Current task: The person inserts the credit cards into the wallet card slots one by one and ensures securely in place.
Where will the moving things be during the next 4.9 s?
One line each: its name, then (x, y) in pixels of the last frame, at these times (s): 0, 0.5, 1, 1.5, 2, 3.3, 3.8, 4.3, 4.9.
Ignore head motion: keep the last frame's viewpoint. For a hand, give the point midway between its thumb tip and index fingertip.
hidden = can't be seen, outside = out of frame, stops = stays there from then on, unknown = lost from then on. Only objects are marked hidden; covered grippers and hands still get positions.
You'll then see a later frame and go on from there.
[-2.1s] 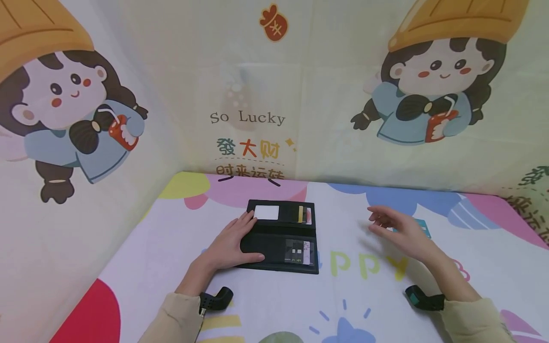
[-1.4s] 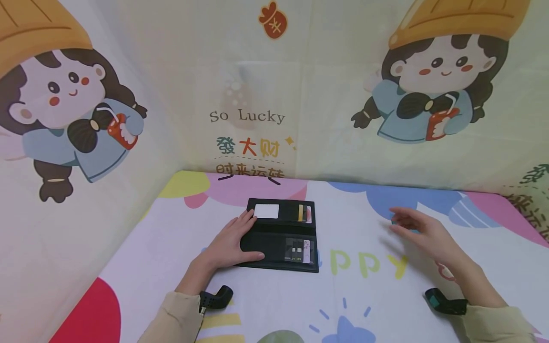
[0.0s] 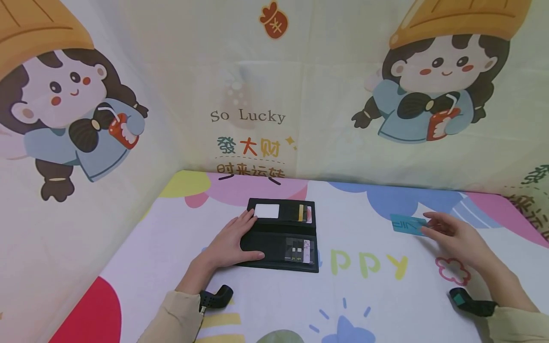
teal credit card: (409, 225) (409, 225) (410, 225) (410, 225) (411, 224) (413, 225) (413, 224) (406, 221) (391, 216)
right hand: (426, 225) (426, 229) (425, 229) (424, 230) (427, 229) (428, 230) (430, 228) (422, 224) (408, 219)

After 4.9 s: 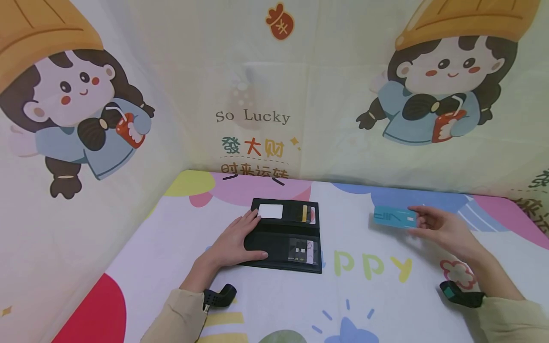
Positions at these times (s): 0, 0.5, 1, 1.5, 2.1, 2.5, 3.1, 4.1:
teal credit card: (395, 217) (375, 212) (360, 210) (347, 210) (336, 209) (329, 209) (320, 209) (309, 210)
right hand: (412, 221) (390, 216) (374, 214) (360, 214) (349, 213) (343, 212) (332, 212) (321, 211)

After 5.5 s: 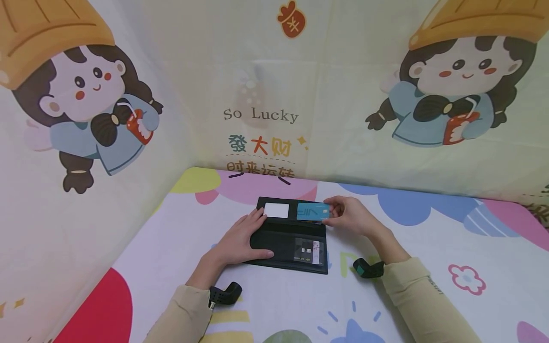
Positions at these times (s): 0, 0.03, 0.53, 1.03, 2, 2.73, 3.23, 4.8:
right hand: (325, 214) (325, 215) (322, 213) (322, 214) (320, 214) (314, 214) (311, 214) (306, 215)

